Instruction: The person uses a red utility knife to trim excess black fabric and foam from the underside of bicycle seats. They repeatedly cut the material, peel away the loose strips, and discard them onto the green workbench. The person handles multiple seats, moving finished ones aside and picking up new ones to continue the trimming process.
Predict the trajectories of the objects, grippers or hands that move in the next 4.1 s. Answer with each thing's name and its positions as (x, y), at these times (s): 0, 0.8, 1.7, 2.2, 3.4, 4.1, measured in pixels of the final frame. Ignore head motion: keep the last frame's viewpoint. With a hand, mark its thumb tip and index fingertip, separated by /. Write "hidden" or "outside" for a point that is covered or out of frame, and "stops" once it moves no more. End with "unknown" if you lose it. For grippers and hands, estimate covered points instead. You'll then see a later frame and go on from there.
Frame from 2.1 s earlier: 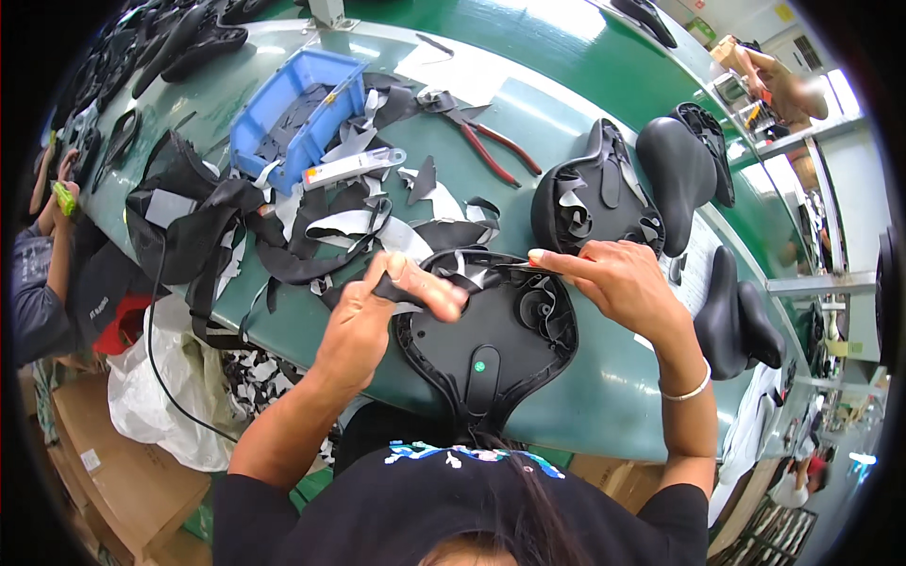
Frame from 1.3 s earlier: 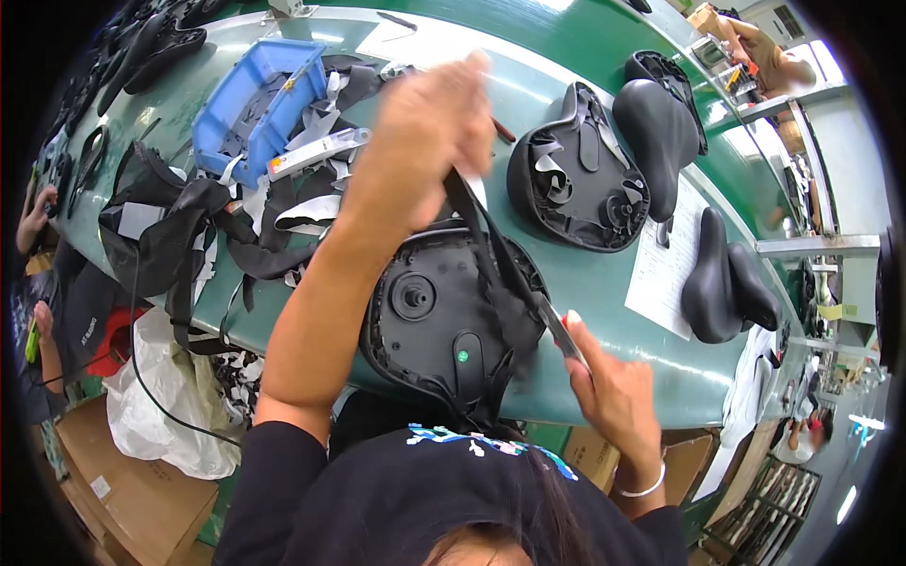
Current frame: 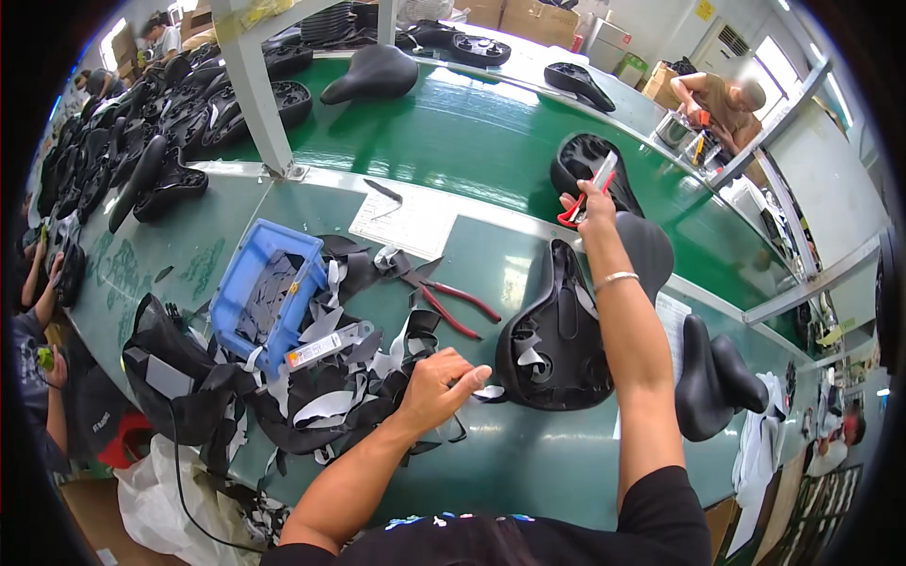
red utility knife: (590, 191) (527, 433) (602, 403) (533, 448) (514, 408) (567, 426)
black bicycle seat: (592, 170) (449, 452) (436, 476) (441, 491) (458, 506) (465, 448)
black and white fabric strip: hidden hidden (541, 422) (490, 402) (407, 416) (402, 296)
left hand: (485, 370)/(473, 382) (447, 397)/(436, 362) (381, 455)/(341, 417) (495, 435)/(484, 431) (362, 435)/(407, 453) (450, 463)/(434, 430)
right hand: (581, 181)/(588, 180) (561, 451)/(540, 426) (563, 427)/(584, 389) (547, 466)/(540, 433) (554, 411)/(517, 396) (570, 445)/(562, 407)

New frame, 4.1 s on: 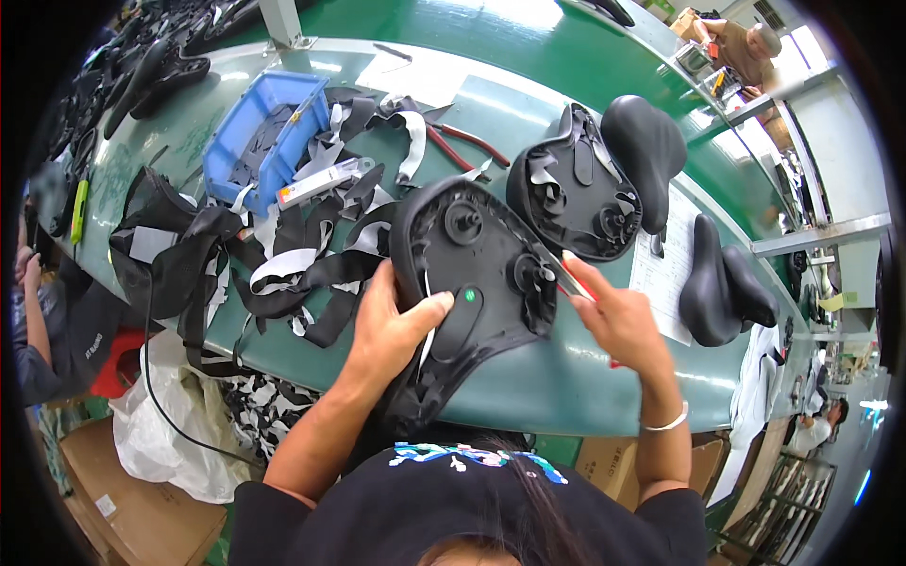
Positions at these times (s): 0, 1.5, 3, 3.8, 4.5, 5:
red utility knife: (578, 286) (636, 237) (552, 297) (531, 370) (542, 305) (565, 259)
black bicycle seat: (467, 283) (435, 28) stops
black bicycle seat: (575, 191) (580, 189) (448, 348) (449, 346) (450, 299) (464, 262)
black and white fabric strip: hidden hidden hidden (435, 299) (505, 228) (488, 192)
left hand: (448, 308)/(432, 276) (516, 140)/(514, 150) (497, 310)/(460, 295) (418, 223)/(416, 253) (513, 238)/(511, 219) (460, 162)/(460, 176)
right hand: (580, 310)/(574, 262) (622, 233)/(628, 231) (552, 317)/(566, 268) (541, 406)/(545, 359) (549, 325)/(547, 282) (584, 287)/(570, 250)

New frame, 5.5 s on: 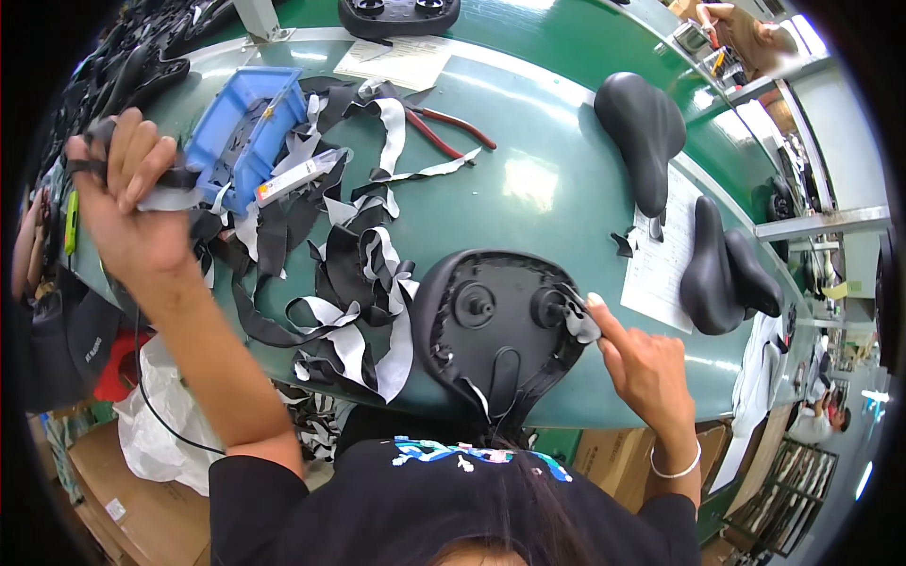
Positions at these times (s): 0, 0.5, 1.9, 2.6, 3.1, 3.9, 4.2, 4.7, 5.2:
red utility knife: (580, 303) (596, 284) (563, 299) (585, 299) (664, 192) (647, 295) (585, 325) (552, 331) (543, 284)
black bicycle seat: (503, 328) (495, 271) (477, 335) (470, 320) (446, 0) (446, 0) (446, 0) (446, 0) hidden
black bicycle seat: (641, 130) (641, 130) (641, 130) (641, 130) (643, 119) (527, 266) (469, 316) (451, 290) (433, 330)
left hand: (196, 132)/(207, 147) (486, 300)/(468, 259) (533, 293)/(503, 291) (459, 243)/(427, 248) (552, 189)/(548, 141) (437, 135)/(446, 180) (452, 221)/(449, 211) (472, 188)/(461, 195) (391, 237)/(384, 225)
right hand: (605, 340)/(591, 298) (600, 316)/(600, 271) (590, 344)/(589, 291) (577, 311)/(597, 285) (656, 189)/(654, 165) (639, 295)/(640, 273) (581, 329)/(582, 309) (562, 366)/(561, 324) (543, 306)/(570, 258)

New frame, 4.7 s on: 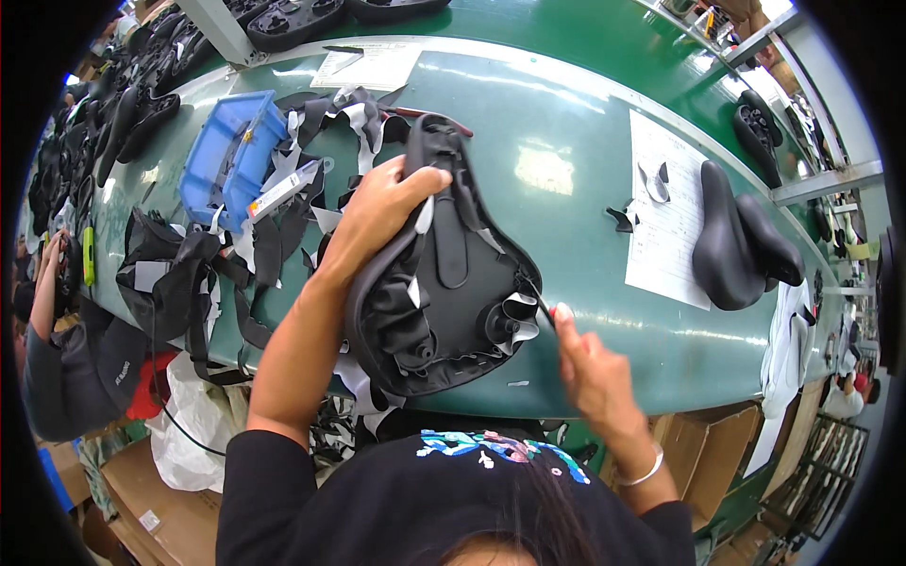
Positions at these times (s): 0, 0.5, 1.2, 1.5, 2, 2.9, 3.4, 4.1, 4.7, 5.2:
red utility knife: (549, 317) (529, 268) (548, 279) (551, 305) (557, 255) (557, 267) (545, 384) (577, 270) (565, 371) (551, 336)
black bicycle seat: (442, 283) (414, 329) (434, 311) (418, 292) (435, 250) (404, 289) (395, 320) (387, 275) (370, 296) (270, 309)
black and white fabric strip: hidden hidden (499, 231) (465, 206) (463, 164) (469, 218) (356, 197) (328, 138) stops
black and white fabric strip: hidden hidden hidden hidden hidden hidden hidden hidden (502, 298) (440, 307)
left hand: (440, 178)/(438, 187) (364, 237)/(363, 226) (502, 235)/(482, 241) (451, 165)/(465, 167) (426, 118)/(446, 134) (466, 236)/(448, 216) (205, 120)/(223, 135) (511, 275)/(480, 288) (461, 266)/(437, 292) (373, 245)/(379, 276)
right hand: (565, 354)/(556, 309) (533, 292)/(553, 237) (569, 314)/(553, 267) (566, 343)/(563, 292) (582, 287)/(562, 244) (586, 292)/(564, 246) (551, 400)/(559, 353) (568, 281)/(586, 229) (565, 385)/(569, 336) (543, 343)/(550, 301)

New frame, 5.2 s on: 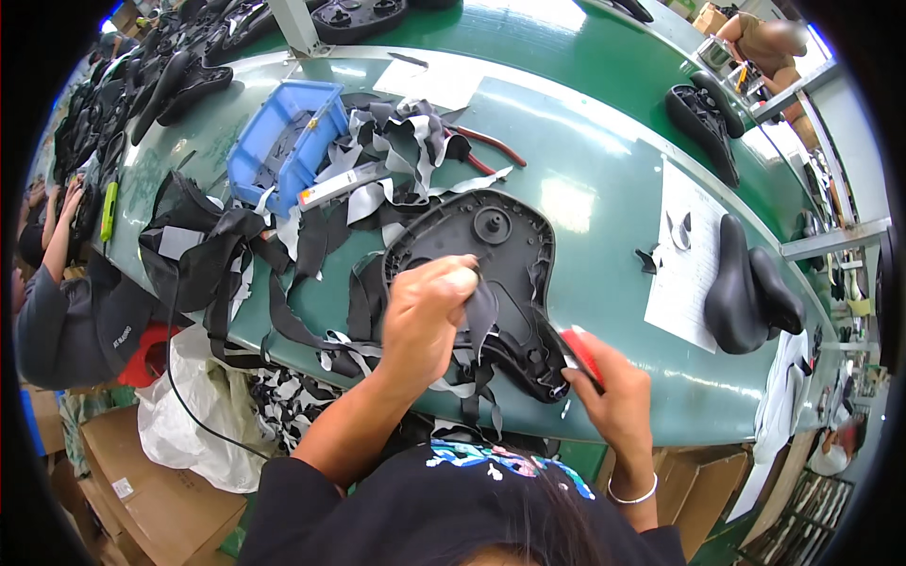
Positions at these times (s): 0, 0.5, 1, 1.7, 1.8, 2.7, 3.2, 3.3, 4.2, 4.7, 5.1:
red utility knife: (579, 357) (700, 229) (676, 117) (634, 297) (617, 298) (645, 268) (599, 296) (596, 306) (607, 248) (632, 322) (629, 323)
black bicycle seat: (481, 276) (522, 107) (530, 8) (530, 8) (530, 8) (530, 8) (530, 8) (530, 8) (530, 8) hidden hidden
black bicycle seat: (702, 130) (702, 130) (692, 98) (528, 272) (521, 267) (502, 306) (506, 325) (508, 326) (530, 301) (540, 328) (551, 324)
black and white fabric strip: (478, 318) (554, 345) (554, 345) hidden hidden hidden hidden hidden hidden hidden hidden
black and white fabric strip: hidden hidden hidden hidden hidden (598, 287) (565, 268) (561, 254) (519, 197) (268, 185) hidden
left hand: (441, 248)/(438, 279) (420, 124)/(441, 145) (565, 185)/(556, 200) (509, 202)/(512, 208) (506, 192)/(506, 201) (441, 247)/(421, 213) (557, 284)/(542, 288) (554, 262)/(539, 275) (505, 179)/(534, 210) (204, 113)/(225, 114) (616, 267)/(609, 258)
right hand: (571, 363)/(583, 325) (673, 219)/(680, 213) (668, 103)/(674, 105) (616, 318)/(631, 279) (624, 320)/(627, 280) (609, 286)/(634, 244) (621, 327)/(615, 281) (613, 336)/(603, 292) (622, 271)/(603, 237) (648, 344)/(639, 299) (644, 352)/(642, 303)

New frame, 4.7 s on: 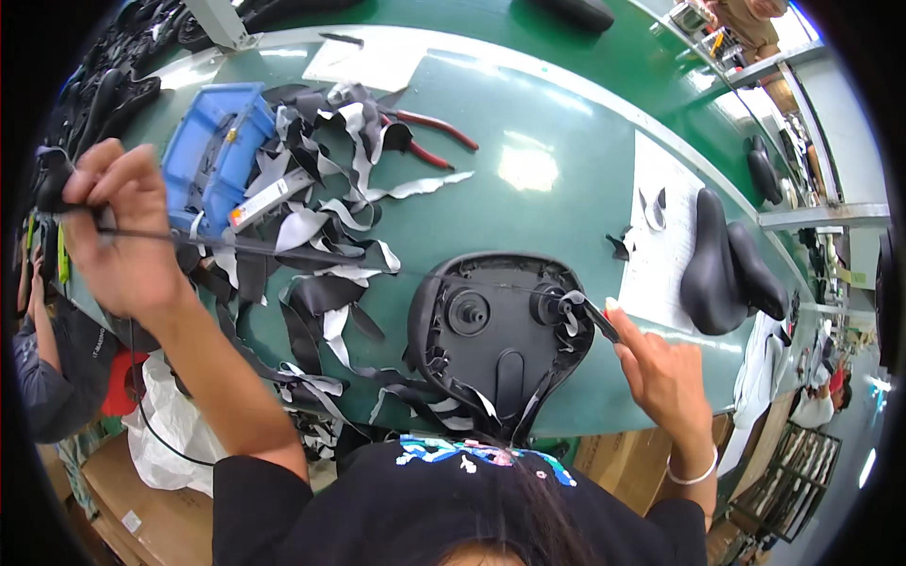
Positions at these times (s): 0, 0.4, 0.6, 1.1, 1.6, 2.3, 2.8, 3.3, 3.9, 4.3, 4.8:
red utility knife: (602, 323) (598, 322) (596, 363) (582, 346) (633, 149) (624, 51) (606, 350) (571, 326) (581, 276) (576, 322) (552, 329)
black bicycle seat: (501, 333) (508, 346) (540, 351) (488, 354) outside outside hidden hidden hidden hidden hidden
black bicycle seat: (573, 11) (573, 11) (573, 11) (573, 11) (573, 11) (548, 10) (523, 269) (498, 287) (458, 341) (481, 387) (500, 387)
black and white fabric strip: hidden (563, 283) (597, 247) (339, 194) stops
black and white fabric strip: hidden hidden hidden hidden hidden hidden hidden hidden (554, 288) (516, 309) (493, 224)
left hand: (107, 176)/(122, 177) (581, 275)/(573, 261) (615, 118)/(603, 159) (486, 194)/(453, 162) (446, 117)/(457, 124) (522, 175)/(513, 165) (486, 187)/(486, 187) (482, 206)/(471, 208) (402, 303)/(373, 263) (518, 307)/(524, 293) (553, 241)/(558, 262)
right hand: (619, 344)/(608, 299) (615, 351)/(612, 302) (600, 393)/(610, 347) (559, 371)/(608, 319) (611, 143)/(629, 123) (600, 46)/(613, 35) (567, 369)/(582, 329) (580, 360)/(584, 318) (567, 299)/(601, 256) (560, 350)/(583, 294) (555, 366)/(568, 316)

